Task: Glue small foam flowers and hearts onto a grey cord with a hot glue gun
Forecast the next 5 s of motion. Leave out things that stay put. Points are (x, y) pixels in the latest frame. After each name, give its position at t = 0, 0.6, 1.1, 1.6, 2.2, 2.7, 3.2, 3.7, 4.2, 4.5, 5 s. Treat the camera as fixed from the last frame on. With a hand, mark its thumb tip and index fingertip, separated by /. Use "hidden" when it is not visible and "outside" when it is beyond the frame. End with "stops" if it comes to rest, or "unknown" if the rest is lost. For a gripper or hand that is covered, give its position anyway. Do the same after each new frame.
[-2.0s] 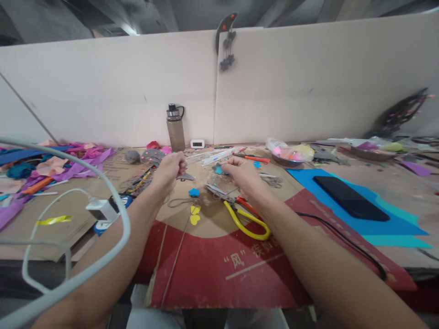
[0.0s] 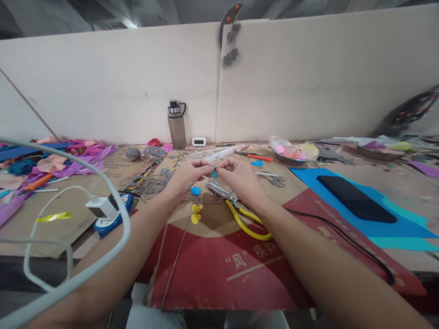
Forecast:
teal foam flower: (214, 174) (203, 162) (185, 148) stops
left hand: (216, 168)/(214, 170) (201, 159)/(200, 161) (182, 147)/(181, 148) (184, 147)/(184, 147) (184, 148)/(183, 151) stops
right hand: (218, 170)/(220, 171) (215, 166)/(215, 171) (227, 168)/(230, 176) unknown

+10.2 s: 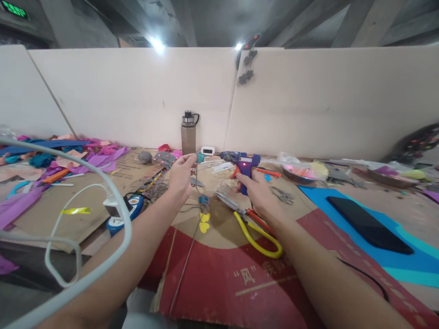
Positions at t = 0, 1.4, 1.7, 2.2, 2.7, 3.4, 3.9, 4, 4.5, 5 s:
teal foam flower: (200, 157) (221, 169) (222, 171) (227, 177) (224, 177) (220, 175) (207, 170) (208, 170) (218, 170) (228, 175)
blue hot glue gun: (244, 164) hidden hidden (233, 182) stops
left hand: (199, 155)/(197, 157) (220, 167)/(218, 168) (222, 168)/(221, 169) (225, 172)/(226, 173) (224, 173)/(223, 176) (220, 172)/(218, 176) (207, 166)/(205, 171) (208, 166)/(205, 170) (219, 166)/(215, 169) (226, 171)/(227, 174)
right hand: (236, 174)/(235, 176) (224, 167)/(228, 172) (227, 168)/(226, 169) (230, 172)/(233, 176) (228, 175)/(230, 178) (232, 170)/(232, 173) (249, 161)/(249, 172) (249, 160)/(251, 175) (232, 173)/(231, 165) (231, 174)/(232, 178)

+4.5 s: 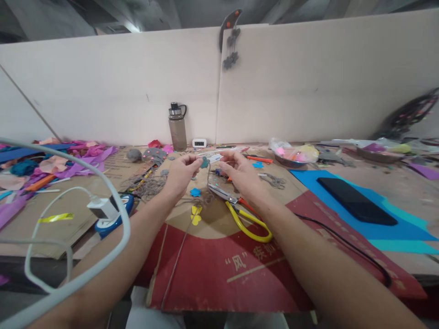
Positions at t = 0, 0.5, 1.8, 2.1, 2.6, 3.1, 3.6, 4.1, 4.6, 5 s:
teal foam flower: (205, 163) (215, 167) (213, 172) (214, 174) (211, 168) (212, 169) (214, 163) (219, 163) (219, 165) (218, 168)
left hand: (205, 158)/(202, 162) (212, 162)/(214, 165) (207, 157)/(209, 165) (215, 172)/(215, 172) (210, 167)/(209, 167) (214, 168)/(209, 168) (215, 164)/(210, 164) (208, 158)/(212, 159) (196, 154)/(190, 166) (210, 165)/(211, 167)
right hand: (219, 164)/(218, 156) (218, 165)/(220, 169) (219, 170)/(218, 174) (217, 172)/(215, 176) (210, 172)/(216, 160) (218, 168)/(219, 173) (218, 164)/(221, 169) (224, 160)/(226, 164) (224, 162)/(225, 166) (223, 166)/(225, 169)

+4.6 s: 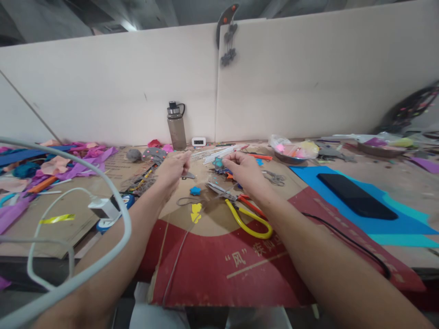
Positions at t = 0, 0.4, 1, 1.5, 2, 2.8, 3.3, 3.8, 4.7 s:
teal foam flower: (218, 163) (217, 166) (217, 168) (213, 166) (213, 167) (213, 170) (213, 171) (217, 169) (202, 192)
left hand: (195, 153)/(190, 165) (208, 163)/(210, 166) (215, 166)/(215, 164) (216, 169)/(209, 163) (214, 167)/(210, 162) (213, 168)/(212, 161) (213, 170)/(212, 160) (200, 159)/(198, 160) (209, 166)/(205, 164)
right hand: (223, 160)/(224, 164) (222, 164)/(224, 167) (220, 164)/(217, 164) (218, 164)/(221, 163) (217, 163)/(217, 162) (217, 167)/(217, 166) (216, 167)/(217, 169) (218, 165)/(223, 171) (212, 164)/(208, 162)

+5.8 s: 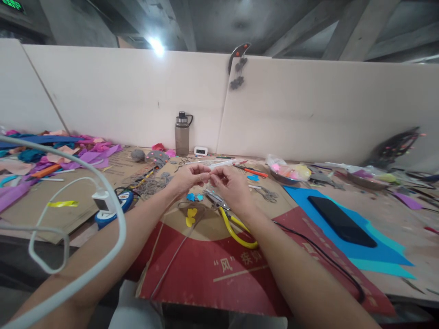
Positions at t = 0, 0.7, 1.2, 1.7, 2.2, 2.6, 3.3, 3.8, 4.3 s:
left hand: (213, 175)/(210, 172) (212, 175)/(208, 172) (213, 170)/(208, 170) (214, 173)/(209, 172) (215, 178)/(210, 171) (213, 170)/(211, 170) (215, 174)/(211, 172) (200, 185)/(198, 186) (197, 196)/(199, 195)
right hand: (213, 176)/(212, 179) (211, 177)/(213, 178) (214, 173)/(216, 172) (213, 176)/(212, 177) (212, 179)/(217, 181) (216, 170)/(214, 172) (211, 174)/(214, 178) (210, 179)/(219, 187) (208, 197)/(203, 192)

